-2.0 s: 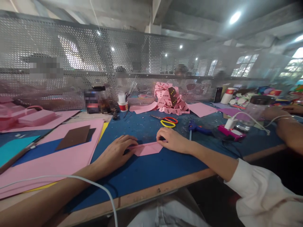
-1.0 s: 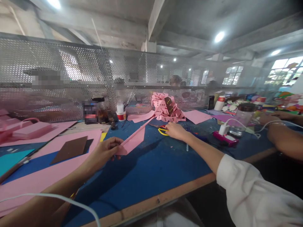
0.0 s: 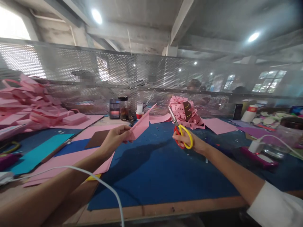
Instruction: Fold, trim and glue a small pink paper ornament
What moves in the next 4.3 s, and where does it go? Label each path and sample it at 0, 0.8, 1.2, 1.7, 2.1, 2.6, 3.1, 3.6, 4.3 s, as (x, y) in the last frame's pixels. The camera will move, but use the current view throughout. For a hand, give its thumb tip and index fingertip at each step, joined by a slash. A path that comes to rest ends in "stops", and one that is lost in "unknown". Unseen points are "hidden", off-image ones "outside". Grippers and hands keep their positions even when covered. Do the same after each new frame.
scissors with red and yellow handles: (179, 129) (169, 147) stops
left hand: (134, 131)/(134, 133) (135, 131)/(136, 132) (133, 130)/(134, 130) (137, 133)/(138, 133) (139, 135)/(139, 134) stops
right hand: (174, 138)/(174, 138) (170, 152)/(170, 150) (169, 153)/(170, 151) (169, 153)/(170, 152) stops

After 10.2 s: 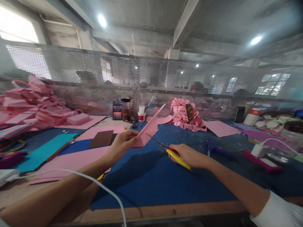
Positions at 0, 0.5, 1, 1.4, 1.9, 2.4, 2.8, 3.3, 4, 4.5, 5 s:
folded pink paper ornament: (148, 131) (148, 131) (148, 131) (148, 131) (147, 130) (148, 131) (147, 131) (153, 142) (157, 158) (157, 167) (160, 168)
scissors with red and yellow handles: (169, 150) (169, 150) (170, 150) (170, 149) (170, 149) (169, 150) (182, 148) (179, 135) (181, 137) stops
left hand: (142, 137)/(143, 136) (141, 137)/(143, 136) (141, 137)/(142, 136) (142, 137)/(143, 136) (143, 137)/(142, 137) (142, 137)/(142, 138) (141, 137)/(140, 136) (146, 146)/(145, 146) (150, 157)/(150, 156) (150, 160)/(151, 160) (153, 165)/(159, 168)
right hand: (171, 157)/(171, 156) (170, 157)/(172, 157) (171, 155)/(172, 157) (170, 154)/(172, 157) (170, 153)/(172, 157) (172, 156)/(172, 155) (183, 154)/(183, 153) (180, 138)/(180, 133) (173, 146)/(171, 142) (168, 157)/(168, 159) (169, 155)/(168, 155)

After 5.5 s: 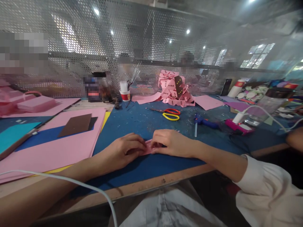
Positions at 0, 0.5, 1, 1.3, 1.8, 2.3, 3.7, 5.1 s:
left hand: (142, 152)/(150, 152) (142, 151)/(147, 151) (142, 149)/(146, 149) (142, 146)/(146, 146) (141, 145)/(146, 142) (142, 151)/(146, 155) (142, 153)/(150, 153) (143, 152)/(149, 153)

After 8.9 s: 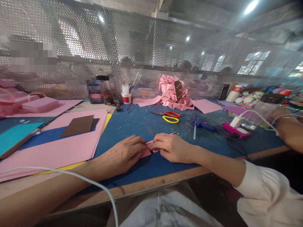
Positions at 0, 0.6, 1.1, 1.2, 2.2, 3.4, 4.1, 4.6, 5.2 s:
folded pink paper ornament: (149, 148) (149, 148) (149, 148) (149, 148) (152, 149) (155, 157) stops
right hand: (161, 149)/(152, 151) (158, 148)/(149, 148) (160, 147)/(155, 152) (161, 148)/(156, 152) (157, 144)/(157, 144) (154, 146)/(153, 147) (153, 148)/(151, 149) (151, 152)/(151, 148) (150, 151)/(150, 148)

